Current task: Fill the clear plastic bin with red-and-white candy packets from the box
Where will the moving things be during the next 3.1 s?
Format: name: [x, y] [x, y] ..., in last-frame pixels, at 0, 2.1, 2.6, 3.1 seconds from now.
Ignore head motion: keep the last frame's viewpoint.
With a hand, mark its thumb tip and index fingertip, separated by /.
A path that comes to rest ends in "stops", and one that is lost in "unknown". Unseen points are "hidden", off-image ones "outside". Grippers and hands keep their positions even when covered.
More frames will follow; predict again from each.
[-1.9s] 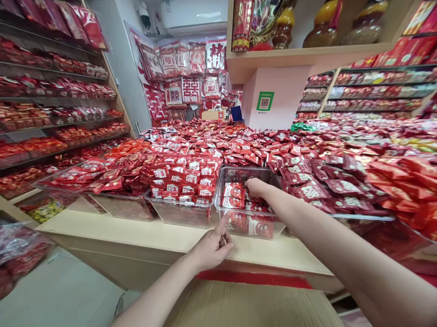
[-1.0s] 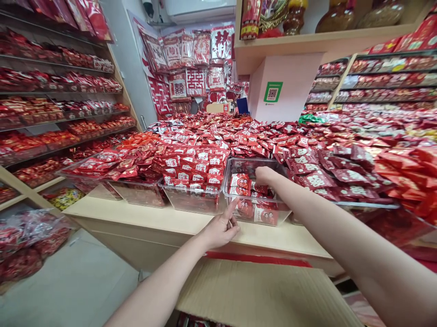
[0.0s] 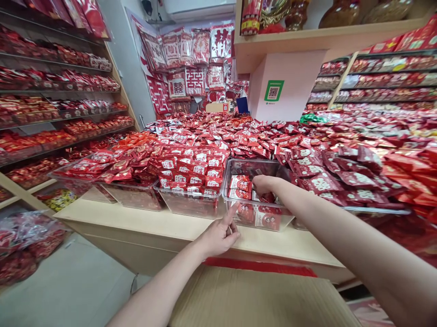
bunch of red-and-white candy packets: hidden hidden outside [266, 216]
left hand: [237, 235]/[234, 202] [246, 245]/[252, 220] [251, 221]/[270, 227] [282, 228]/[269, 193]

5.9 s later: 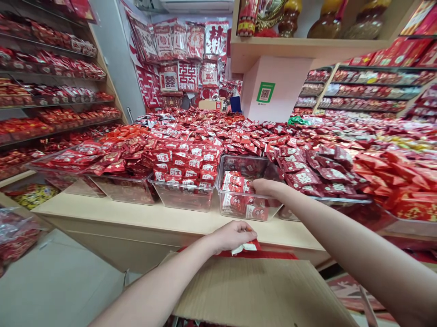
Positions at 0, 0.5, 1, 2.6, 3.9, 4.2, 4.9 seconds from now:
left hand: [260, 235]/[257, 239] [258, 236]/[255, 240] [257, 238]/[253, 240] [256, 242]/[252, 243] [253, 244]/[251, 245] stops
right hand: [257, 204]/[254, 197] [255, 190]/[258, 186] [260, 201]/[257, 200] [256, 206]/[255, 205] [252, 214]/[254, 210] [251, 205]/[257, 206] [254, 181]/[255, 181]

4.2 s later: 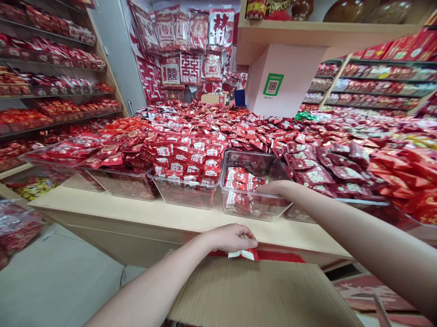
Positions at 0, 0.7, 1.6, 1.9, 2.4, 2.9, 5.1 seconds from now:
right hand: [255, 204]/[262, 205] [259, 178]/[260, 178] [252, 178]/[249, 175] [250, 178]/[244, 177] [253, 177]/[252, 176] [253, 176]/[251, 174] [262, 202]/[260, 205]

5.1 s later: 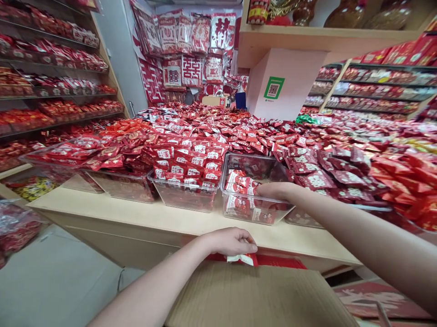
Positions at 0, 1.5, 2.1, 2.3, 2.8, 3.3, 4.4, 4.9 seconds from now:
red-and-white candy packet: hidden [256, 242] [255, 248] [255, 247] [256, 240] [273, 195] hidden hidden
left hand: [258, 250]/[256, 249] [261, 252]/[259, 250] [259, 259]/[258, 256] [259, 260]/[258, 256] [260, 249]/[262, 251] [260, 250]/[263, 245] [256, 251]/[258, 247] [256, 252]/[257, 247]
right hand: [263, 205]/[261, 208] [254, 209]/[260, 214] [252, 213]/[257, 214] [254, 218]/[258, 217] [255, 187]/[257, 190] [284, 193]/[273, 189] [254, 210]/[258, 208] [257, 219]/[260, 218]

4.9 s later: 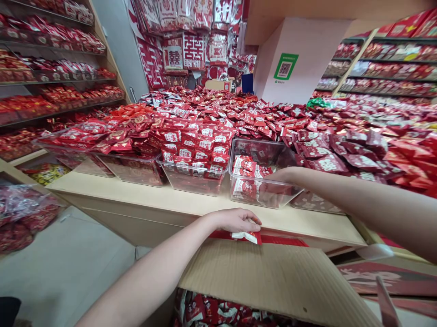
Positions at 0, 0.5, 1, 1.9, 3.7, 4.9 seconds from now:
right hand: [262, 201]/[265, 201] [267, 174]/[267, 172] [265, 177]/[264, 174] [273, 180]/[272, 178] [267, 193]/[264, 190] [267, 178]/[263, 174]

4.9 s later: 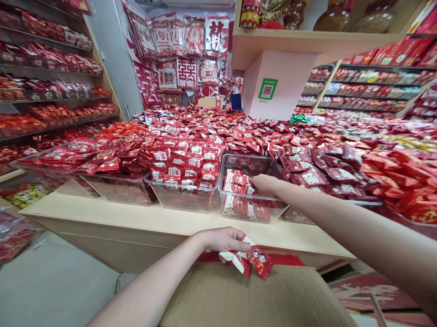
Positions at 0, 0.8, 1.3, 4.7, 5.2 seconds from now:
bunch of red-and-white candy packets: [246, 260] [245, 260] [245, 260] [245, 243] [245, 243]
left hand: [252, 250]/[252, 254] [252, 250]/[252, 254] [251, 248]/[251, 254] [251, 236]/[252, 236] [251, 236]/[252, 236]

